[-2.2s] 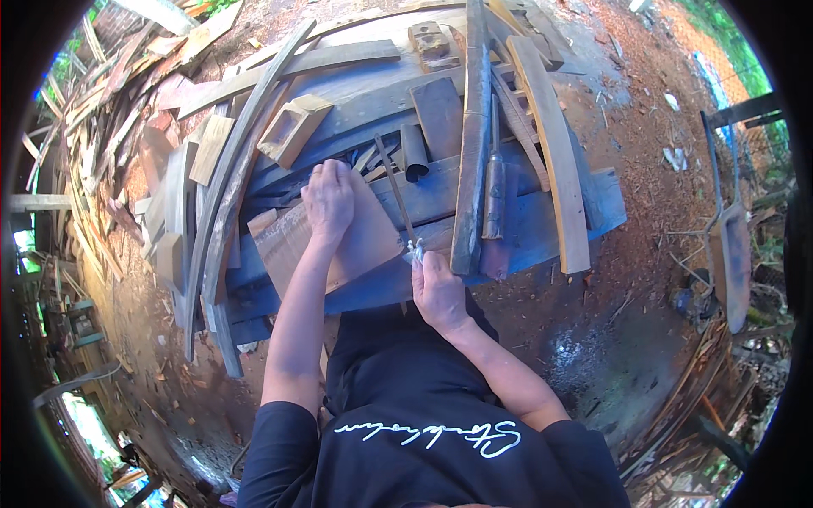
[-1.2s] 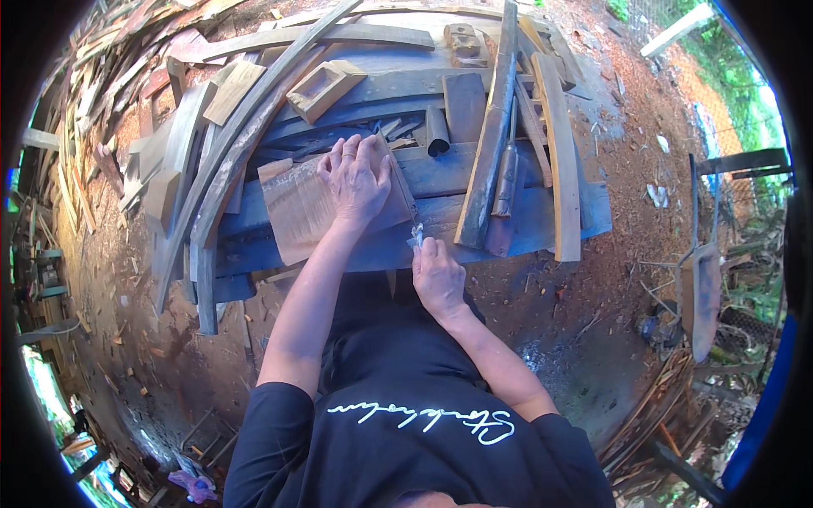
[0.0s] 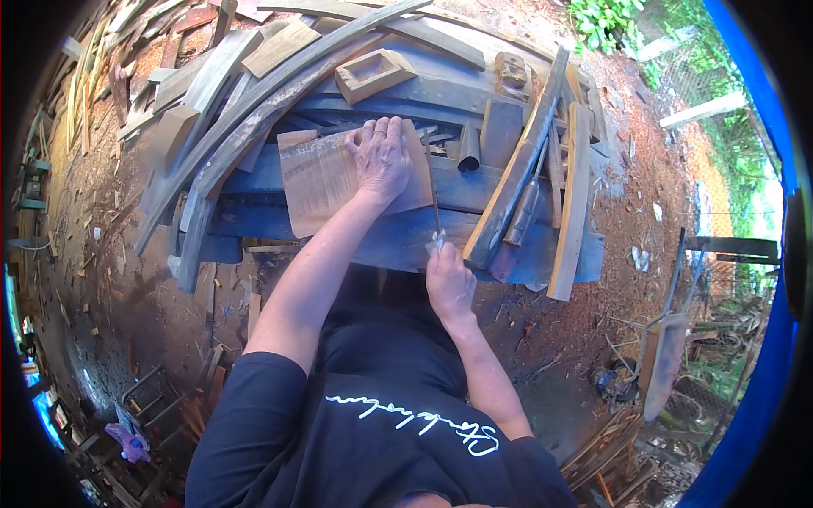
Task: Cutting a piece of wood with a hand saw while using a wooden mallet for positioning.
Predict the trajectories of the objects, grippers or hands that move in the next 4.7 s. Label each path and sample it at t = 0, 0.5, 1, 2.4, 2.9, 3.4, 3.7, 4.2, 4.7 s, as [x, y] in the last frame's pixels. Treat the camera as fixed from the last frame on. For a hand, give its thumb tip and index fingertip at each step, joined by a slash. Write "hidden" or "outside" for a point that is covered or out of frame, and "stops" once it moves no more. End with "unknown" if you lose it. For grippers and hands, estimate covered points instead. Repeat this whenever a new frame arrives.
small narrow hand saw with white-wrapped handle: [434, 203] [425, 195] [424, 194] [430, 192] [426, 187] [421, 203] [424, 187] [423, 212] [425, 213]
right hand: [433, 247]/[444, 252] [420, 239]/[431, 245] [421, 240]/[432, 247] [426, 238]/[436, 244] [428, 237]/[438, 243] [417, 247]/[429, 253] [417, 234]/[428, 241] [419, 258]/[431, 262] [420, 254]/[431, 259]

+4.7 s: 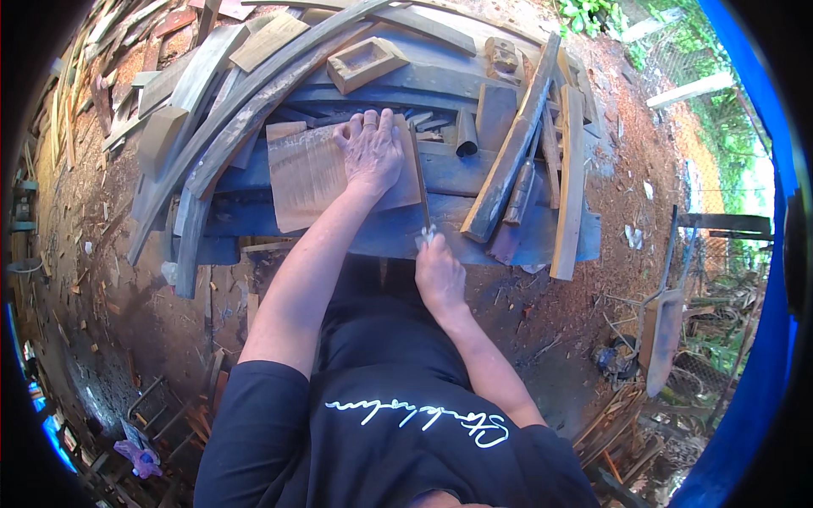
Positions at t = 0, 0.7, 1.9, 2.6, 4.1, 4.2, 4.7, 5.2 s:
small narrow hand saw with white-wrapped handle: [424, 199] [424, 203] [425, 199] [423, 204] [422, 179] [422, 159] [421, 159] [392, 161]
flat rectangular wooden board: [343, 171] [343, 172] [344, 172] [344, 172] [344, 173] [342, 171] [346, 174] [316, 158]
left hand: [396, 132]/[389, 114] [394, 131]/[387, 113] [395, 130]/[388, 113] [393, 130]/[387, 114] [400, 132]/[387, 114] [400, 129]/[388, 111] [401, 131]/[390, 115] [382, 124]/[372, 109]
right hand: [422, 240]/[433, 245] [423, 244]/[434, 248] [422, 239]/[433, 244] [424, 244]/[434, 249] [424, 215]/[434, 221] [423, 199]/[433, 205] [423, 201]/[433, 208] [392, 200]/[395, 196]

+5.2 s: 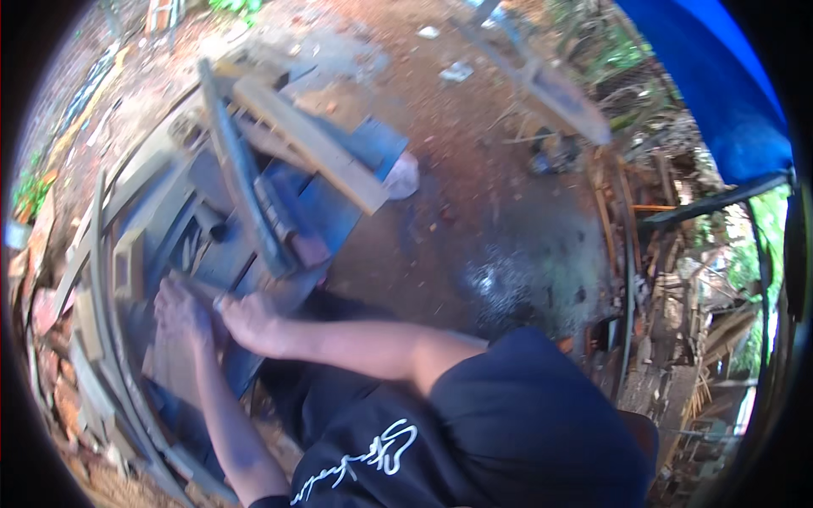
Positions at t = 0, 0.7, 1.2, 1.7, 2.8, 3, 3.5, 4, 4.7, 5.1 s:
small narrow hand saw with white-wrapped handle: [206, 295] [209, 274] [212, 273] [239, 278] [206, 268] [228, 279] [211, 271] [209, 272] [215, 278] [222, 280]
flat rectangular wooden board: [182, 345] [196, 336] [200, 331] [202, 325] [200, 331] stops
right hand: [234, 314]/[235, 307] [239, 293]/[248, 290] [247, 295]/[258, 288] [266, 298]/[275, 291] [239, 289]/[251, 282] [258, 302]/[269, 295] [237, 293]/[247, 286] [239, 295]/[247, 292] [247, 297]/[254, 296] [254, 301]/[264, 296]

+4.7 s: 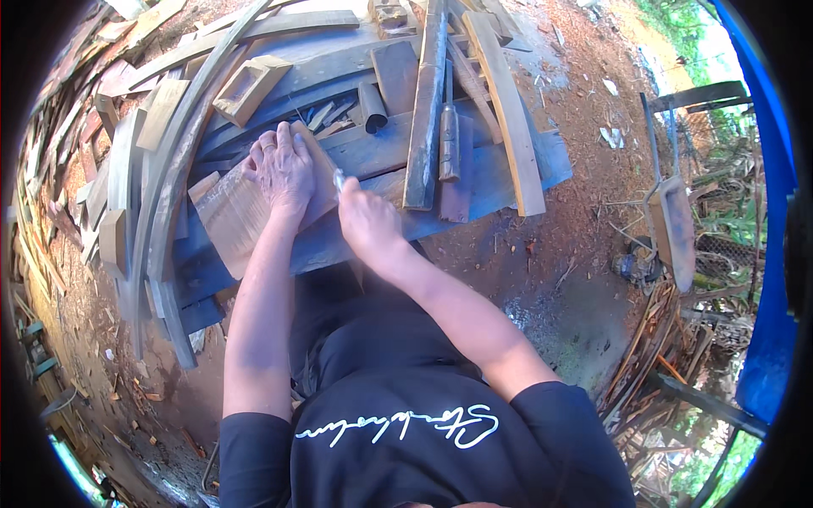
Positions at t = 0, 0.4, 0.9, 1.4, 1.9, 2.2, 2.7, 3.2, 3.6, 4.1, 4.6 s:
small narrow hand saw with white-wrapped handle: [330, 161] [336, 169] [329, 158] [335, 160] [346, 176] [333, 162] [348, 181] [328, 159] [322, 155] [323, 149] [337, 171]
right hand: [350, 200]/[357, 204] [354, 209]/[367, 210] [343, 200]/[358, 201] [355, 204]/[369, 204] [361, 212]/[373, 213] [353, 202]/[366, 204] [364, 220]/[374, 220] [350, 200]/[358, 204] [340, 196]/[350, 199] [339, 190]/[349, 194] [353, 211]/[363, 212]

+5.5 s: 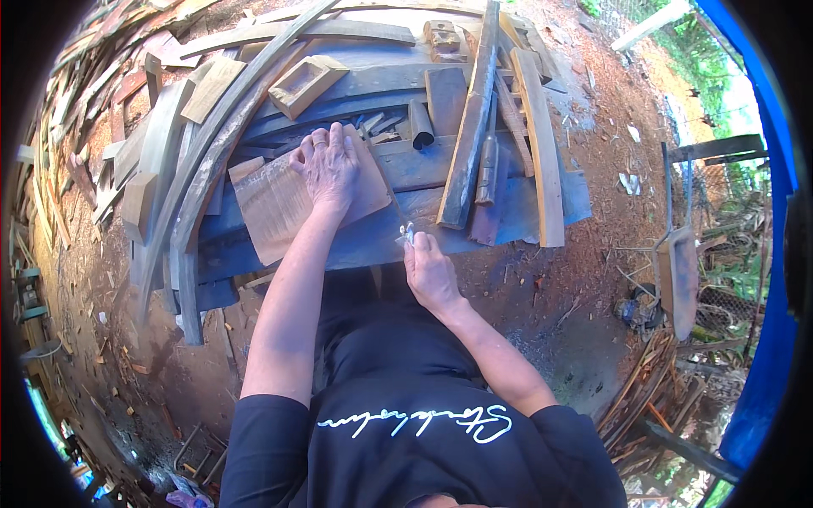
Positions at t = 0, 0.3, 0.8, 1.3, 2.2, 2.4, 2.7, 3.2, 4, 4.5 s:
small narrow hand saw with white-wrapped handle: [395, 202] [392, 202] [387, 191] [387, 182] [397, 210] [387, 173] [390, 189] [388, 174] stops
right hand: [407, 246]/[417, 247] [402, 245]/[413, 248] [394, 229]/[405, 232] [397, 227]/[409, 230] [406, 244]/[416, 244] [399, 220]/[409, 220] [401, 232]/[411, 232] [396, 221]/[408, 223] stops

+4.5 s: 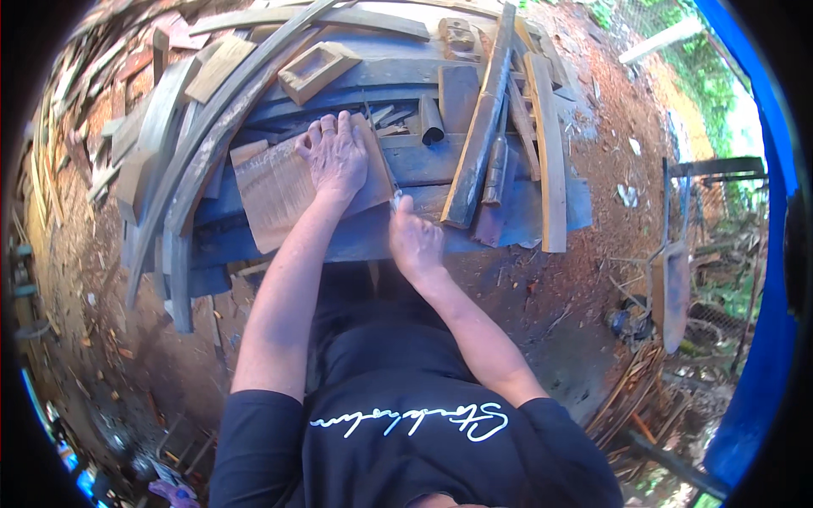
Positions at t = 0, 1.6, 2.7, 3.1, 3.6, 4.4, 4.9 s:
small narrow hand saw with white-wrapped handle: [389, 170] [429, 196] [420, 212] [430, 210] [429, 205] [450, 220] [421, 208]
flat rectangular wooden board: [311, 182] [316, 182] [314, 177] [316, 171] [296, 173] [309, 204] [311, 198]
left hand: [357, 130]/[346, 114] [355, 130]/[342, 112] [277, 225]/[282, 234] [300, 223]/[287, 230] [240, 214]/[239, 209] [356, 133]/[348, 136] [337, 135]/[334, 128]
right hand: [399, 217]/[408, 220] [427, 253]/[442, 253] [426, 267]/[439, 264] [433, 265]/[446, 262] [430, 264]/[443, 260] [449, 273]/[457, 277] [429, 258]/[436, 259]

